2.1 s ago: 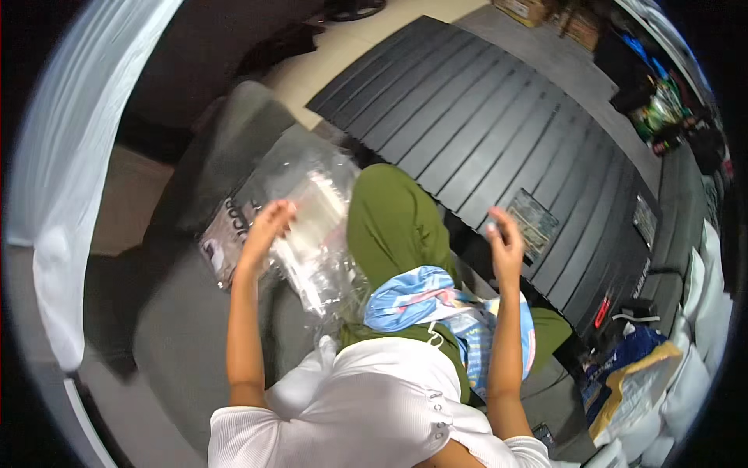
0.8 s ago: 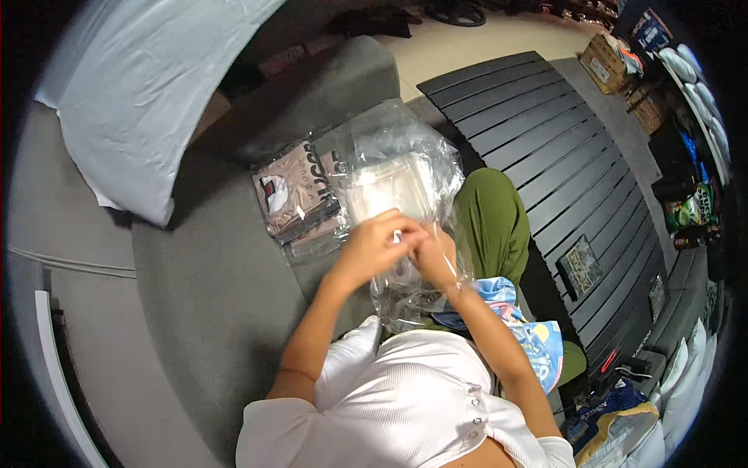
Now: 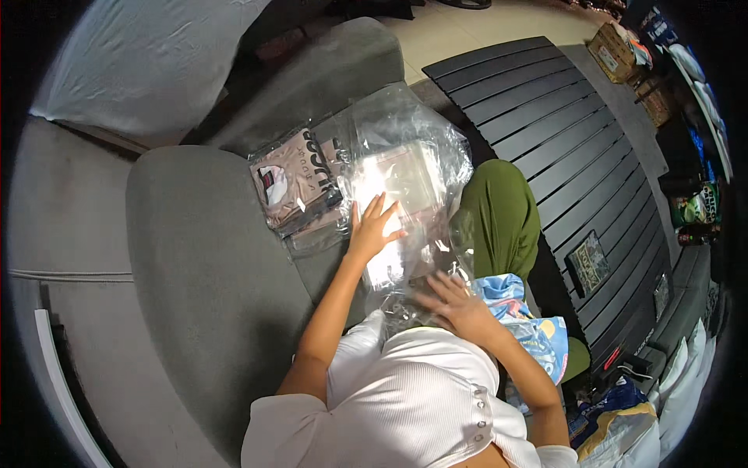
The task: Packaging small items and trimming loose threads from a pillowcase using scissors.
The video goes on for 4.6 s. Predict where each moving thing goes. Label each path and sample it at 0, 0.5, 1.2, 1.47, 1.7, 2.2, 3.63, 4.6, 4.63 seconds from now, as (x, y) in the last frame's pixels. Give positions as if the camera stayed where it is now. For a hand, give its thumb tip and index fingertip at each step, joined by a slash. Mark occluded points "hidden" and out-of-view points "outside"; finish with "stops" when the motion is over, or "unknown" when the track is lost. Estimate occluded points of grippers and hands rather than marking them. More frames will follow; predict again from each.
small clear plastic bag: hidden hidden hidden (393, 204) (401, 215) (426, 239) (582, 288) (602, 280) (603, 278)
left hand: (403, 234)/(396, 203) (387, 204)/(395, 197) stops
right hand: (437, 317)/(428, 295) (424, 261)/(420, 243) (387, 227)/(385, 210) (390, 244)/(387, 227) (394, 247)/(392, 235) (461, 232)/(441, 231) (559, 300)/(570, 297) (600, 330)/(603, 306) (598, 330)/(600, 304)

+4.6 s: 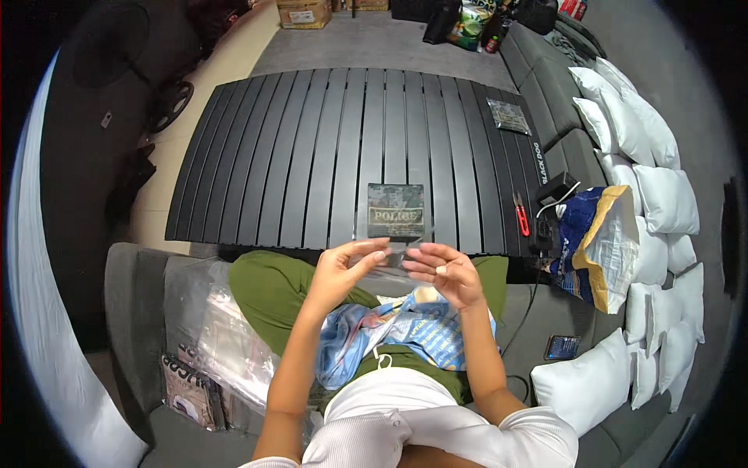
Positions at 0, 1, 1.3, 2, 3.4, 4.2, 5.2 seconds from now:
small clear plastic bag: (393, 229) (364, 268) (368, 272) (356, 227) (344, 196) (349, 184) (392, 176)
left hand: (378, 259)/(382, 242) (355, 260)/(359, 240) (349, 250)/(345, 230) (352, 251)/(361, 238) (339, 220)/(345, 201) (315, 226)/(341, 209) (346, 176)/(358, 176)
right hand: (446, 265)/(423, 243) (428, 276)/(382, 239) (403, 269)/(383, 232) (385, 215)/(361, 204) (360, 232)/(351, 216) (322, 261)/(327, 212) (415, 181)/(409, 176)

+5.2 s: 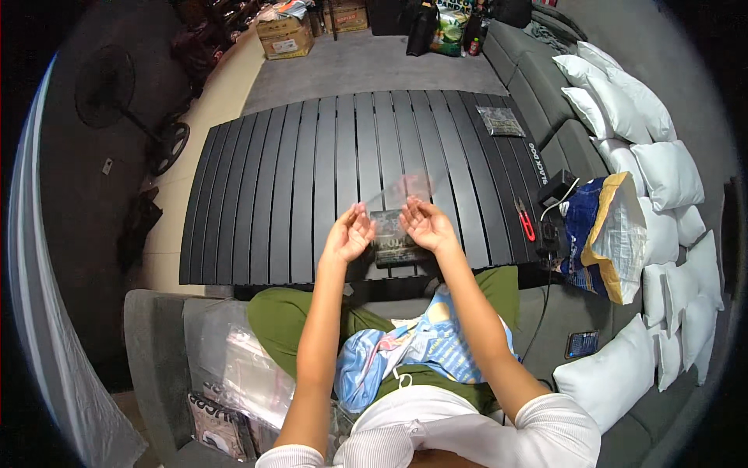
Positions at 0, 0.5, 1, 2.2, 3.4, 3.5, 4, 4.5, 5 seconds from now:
small clear plastic bag: (396, 201) (405, 199) (400, 186) (387, 191) (411, 205) (417, 200) (440, 233) (488, 249) (485, 250)
left hand: (351, 206)/(363, 205) (382, 227)/(383, 216) (366, 209)/(364, 197) (366, 216)/(356, 205) (403, 246)/(399, 220) (404, 239)/(401, 212) (422, 227)/(423, 218) (464, 252)/(474, 252) (464, 278)/(470, 261)
right hand: (419, 203)/(413, 198) (419, 195)/(412, 192) (418, 197)/(411, 195) (419, 208)/(418, 201) (431, 224)/(430, 213) (430, 218)/(428, 208) (470, 214)/(470, 197) (491, 272)/(491, 259) (493, 271)/(484, 250)

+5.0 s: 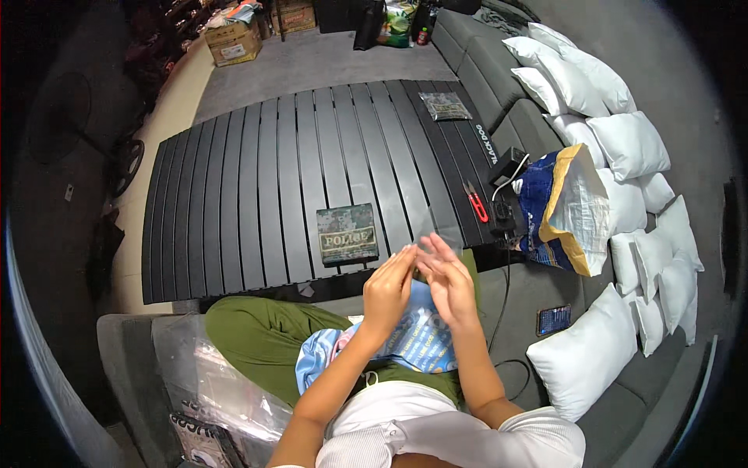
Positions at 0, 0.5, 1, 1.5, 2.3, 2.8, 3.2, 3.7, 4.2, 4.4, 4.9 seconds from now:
small clear plastic bag: (430, 236) (423, 229) (427, 225) (411, 244) (405, 249) (419, 238) (400, 238) (343, 215) (332, 190) (325, 184) (317, 179)
left hand: (410, 268)/(415, 250) (430, 301)/(438, 282) (385, 289)/(419, 288) (351, 261)/(358, 254) (394, 305)/(410, 307) (368, 273)/(378, 262) (355, 260)/(369, 263) (315, 240)/(325, 231) (303, 213)/(310, 207) (298, 213)/(305, 208) (309, 215)/(311, 212)
right hand: (440, 257)/(430, 237) (493, 246)/(437, 222) (509, 250)/(455, 212) (505, 258)/(440, 221) (466, 278)/(418, 220) (472, 260)/(427, 248) (420, 242)/(422, 257) (384, 215)/(369, 221) (364, 201)/(362, 197) (358, 195)/(356, 192) (355, 193)/(353, 192)

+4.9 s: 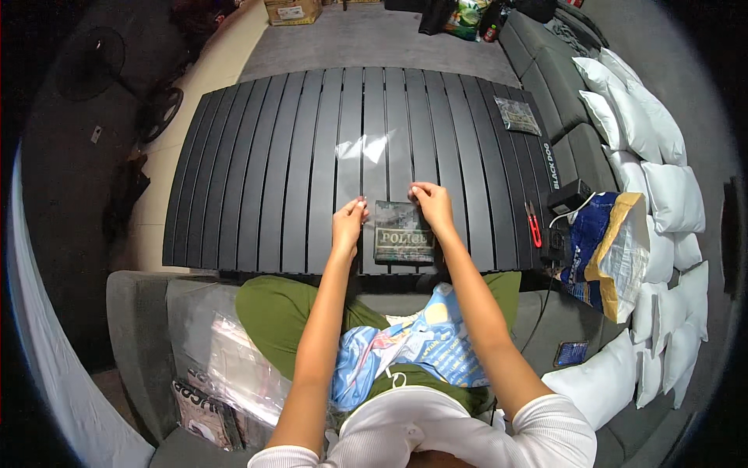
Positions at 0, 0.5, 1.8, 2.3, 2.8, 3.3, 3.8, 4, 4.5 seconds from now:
small clear plastic bag: (376, 164) (385, 168) (405, 184) (406, 181) (408, 184) stops
left hand: (362, 201)/(363, 198) (370, 202)/(369, 202) (416, 263)/(425, 238) (418, 262)/(427, 236) unknown
right hand: (415, 188)/(412, 185) (419, 189)/(419, 186) (441, 204)/(440, 198) (440, 203)/(443, 196) (440, 208)/(444, 201) (440, 220)/(435, 211) (443, 217)/(441, 210) stops

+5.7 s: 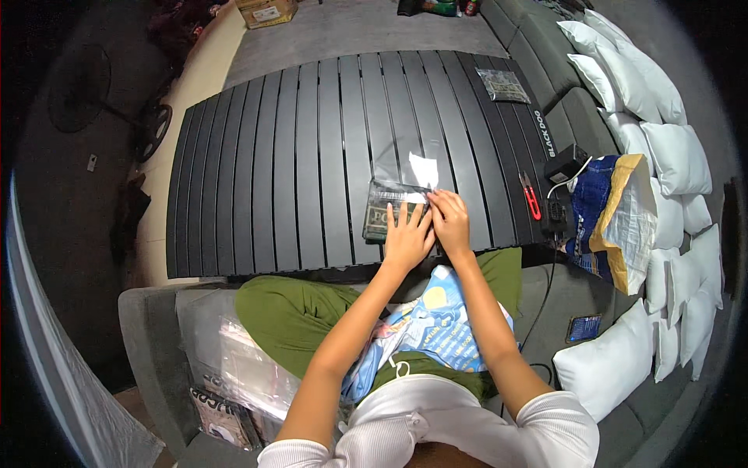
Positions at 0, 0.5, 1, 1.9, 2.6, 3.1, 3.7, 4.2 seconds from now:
small clear plastic bag: (404, 170) (458, 171) (484, 202) (430, 267) (422, 239) (458, 210) (408, 215) (380, 213)
left hand: (432, 231)/(426, 207) (419, 241)/(414, 213) (409, 239)/(401, 211) (413, 236)/(414, 235) (421, 251)/(420, 245) (428, 279)/(437, 259) (423, 274)/(428, 255) (409, 278)/(412, 261)
right hand: (433, 205)/(430, 196) (415, 193)/(417, 164) (455, 203)/(478, 182) (465, 237)/(446, 225) (412, 298)/(411, 284) (437, 281)/(456, 230) (433, 255)/(422, 222) (380, 251)/(370, 218)

